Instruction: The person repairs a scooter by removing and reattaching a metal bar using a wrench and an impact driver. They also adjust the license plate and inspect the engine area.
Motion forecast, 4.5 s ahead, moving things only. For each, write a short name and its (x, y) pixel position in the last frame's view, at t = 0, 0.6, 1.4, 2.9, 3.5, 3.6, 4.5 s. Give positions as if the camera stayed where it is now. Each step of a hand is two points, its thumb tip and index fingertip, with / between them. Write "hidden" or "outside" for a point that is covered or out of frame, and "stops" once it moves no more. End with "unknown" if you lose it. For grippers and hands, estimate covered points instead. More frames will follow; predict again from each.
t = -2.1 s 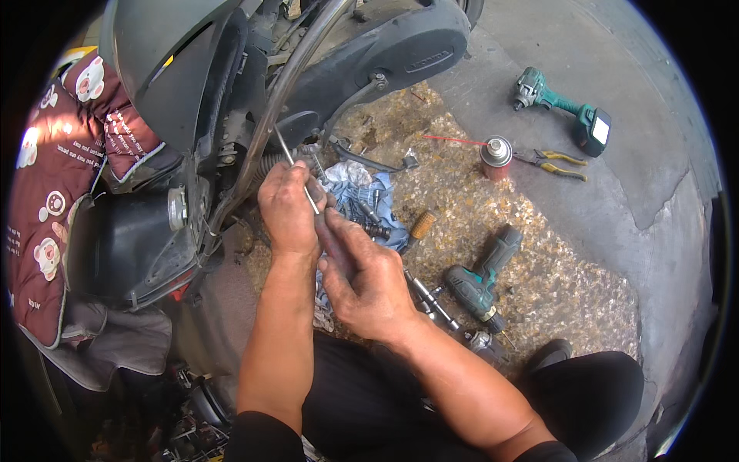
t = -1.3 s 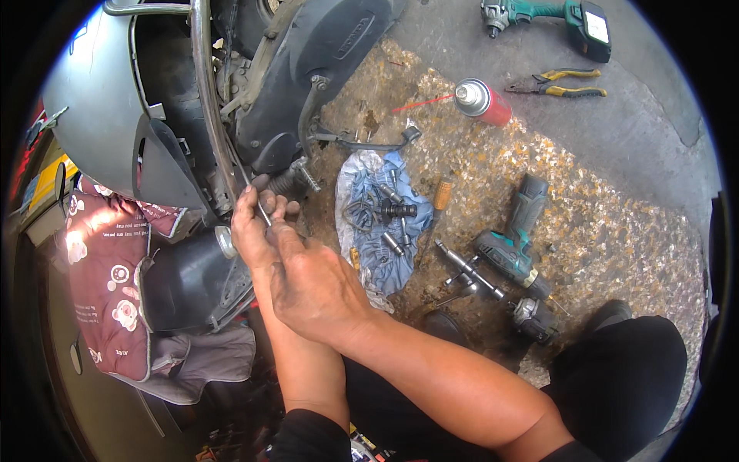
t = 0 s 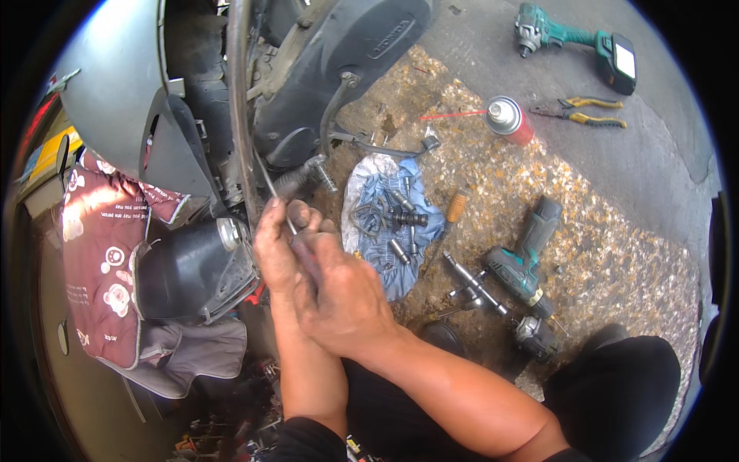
long screwdriver with dark brown handle: (291, 228) (263, 236) (313, 219) (293, 197) (279, 210) (278, 209) hidden
left hand: (275, 200)/(293, 187) (301, 213)/(304, 194) (307, 171)/(322, 169) (298, 155)/(315, 160) (288, 165)/(297, 166) (287, 163)/(299, 164) (276, 159)/(301, 139)
right hand: (308, 279)/(318, 244) (293, 293)/(297, 250) (289, 326)/(267, 273) (264, 231)/(266, 164) (254, 227)/(265, 155) (263, 254)/(268, 178) (264, 149)/(312, 96)

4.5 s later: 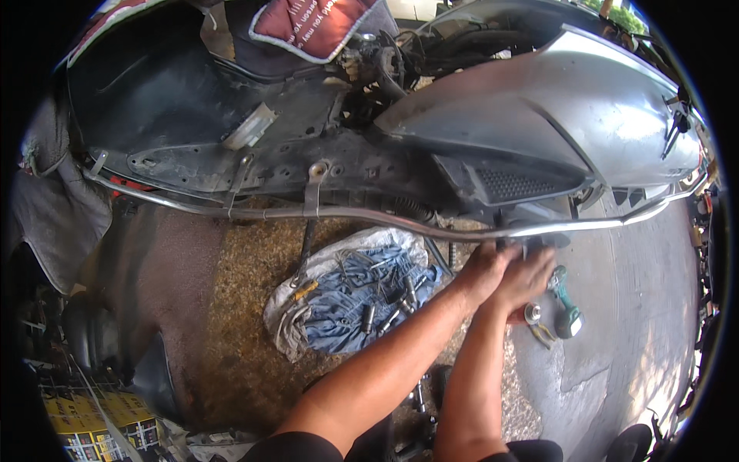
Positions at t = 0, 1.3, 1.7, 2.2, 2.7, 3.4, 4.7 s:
left hand: (513, 239)/(521, 246) (489, 233)/(491, 233) (470, 220)/(470, 220) (447, 205)/(469, 209) (486, 226)/(480, 219) (511, 255)/(505, 254) (525, 254)/(517, 194)
right hand: (559, 263)/(554, 251) (503, 254)/(501, 239) (487, 244)/(485, 224) (474, 235)/(473, 218) (483, 289)/(476, 284) (507, 284)/(499, 283) (597, 387)/(591, 386)

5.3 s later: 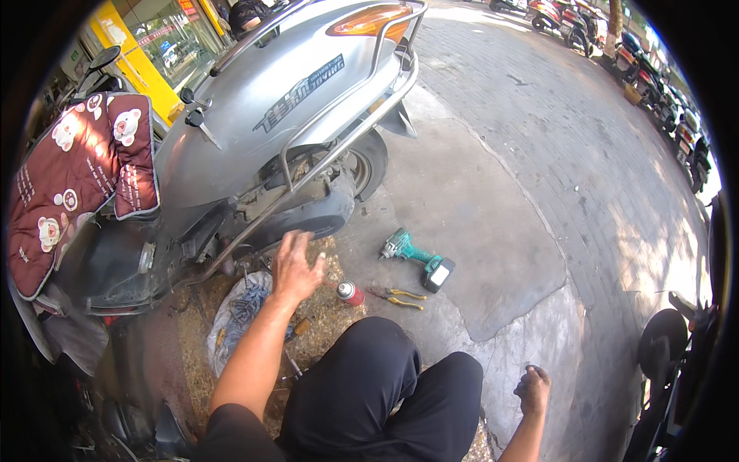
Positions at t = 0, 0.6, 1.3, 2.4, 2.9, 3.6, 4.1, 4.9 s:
left hand: (313, 251)/(301, 231) (344, 159)/(344, 159) (344, 157)/(346, 159) (340, 166)/(339, 159) (337, 163)/(340, 155) (340, 173)/(341, 166) (334, 167)/(331, 164) (332, 161)/(329, 162)
right hand: (530, 366)/(527, 367) (454, 197)/(451, 201) (358, 153)/(351, 154) (351, 151)/(350, 154) (350, 153)/(350, 161) (354, 153)/(352, 150) (345, 160)/(344, 157) (342, 162)/(341, 161)

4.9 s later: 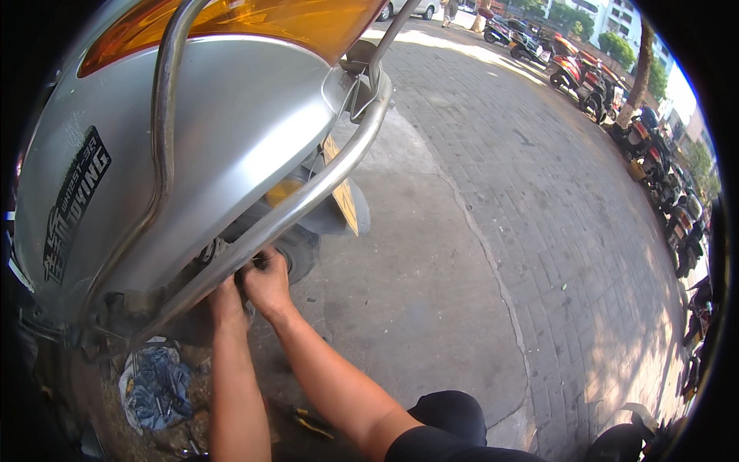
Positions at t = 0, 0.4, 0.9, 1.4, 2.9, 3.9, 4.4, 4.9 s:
left hand: (226, 252)/(231, 245) (223, 249)/(247, 241) (200, 261)/(204, 257) (191, 232)/(182, 226) (178, 241)/(159, 225) (178, 239)/(155, 222) (190, 248)/(167, 237) (206, 260)/(172, 244)
right hand: (240, 256)/(242, 251) (249, 247)/(247, 245) (255, 276)/(258, 280) (245, 267)/(246, 266) (260, 215)/(250, 171) (307, 155)/(300, 148) (308, 168)/(310, 160) (363, 172)/(363, 159)

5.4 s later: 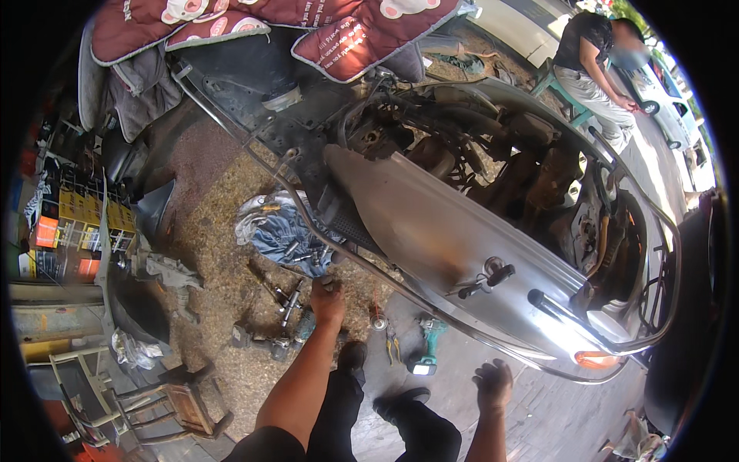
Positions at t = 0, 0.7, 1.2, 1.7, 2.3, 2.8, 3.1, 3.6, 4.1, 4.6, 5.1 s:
long screwdriver with dark brown handle: hidden hidden hidden (341, 263) (340, 268) (341, 281) (337, 281) (290, 346) (296, 336) (345, 388) outside
left hand: (341, 284)/(332, 281) (320, 363)/(315, 356) (293, 254)/(294, 256) (311, 205)/(314, 213) (314, 205)/(317, 213) (314, 204)/(318, 212) (314, 205)/(318, 214) (316, 206)/(319, 217) (295, 247)/(296, 253) (303, 329)/(300, 326) (383, 422)/(378, 409)
right hand: (495, 365)/(491, 361) (358, 335)/(355, 331) (334, 265)/(345, 264) (331, 266)/(338, 267) (322, 282)/(326, 287) (320, 298)/(323, 306) (315, 299)/(318, 303) (275, 360)/(278, 366) (269, 361)/(267, 369) (304, 401)/(298, 400) outside

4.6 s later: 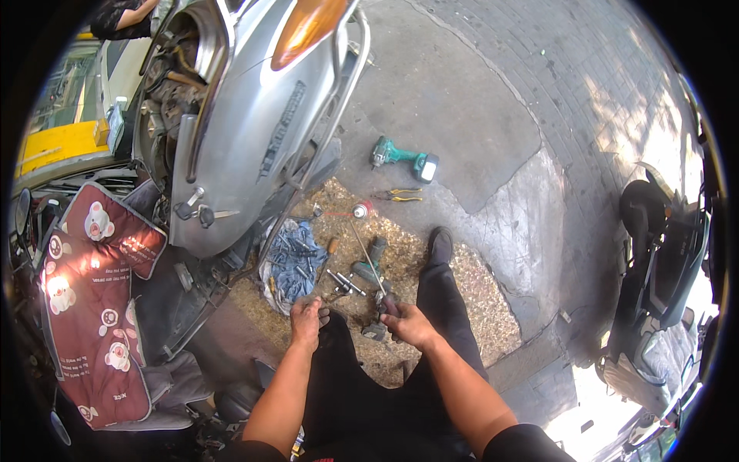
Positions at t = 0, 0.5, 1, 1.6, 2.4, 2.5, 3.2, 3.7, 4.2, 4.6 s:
long screwdriver with dark brown handle: (376, 277) (507, 262) (577, 187) (569, 81) (420, 6) (418, 8) (357, 55) hidden hidden hidden
left hand: (318, 297)/(320, 298) (402, 259)/(392, 257) (395, 227)/(371, 227) (453, 117)/(439, 125) (413, 87)/(418, 93) (411, 86)/(416, 92) (349, 132)/(348, 137) (324, 99)/(319, 109) (327, 96)/(322, 107) (333, 96)/(325, 108)
right hand: (383, 316)/(391, 318) (497, 290)/(496, 295) (576, 228)/(574, 233) (587, 108)/(588, 113) (463, 17)/(467, 19) (460, 19)/(464, 21) (373, 56)/(373, 58) (315, 68)/(310, 75) stops

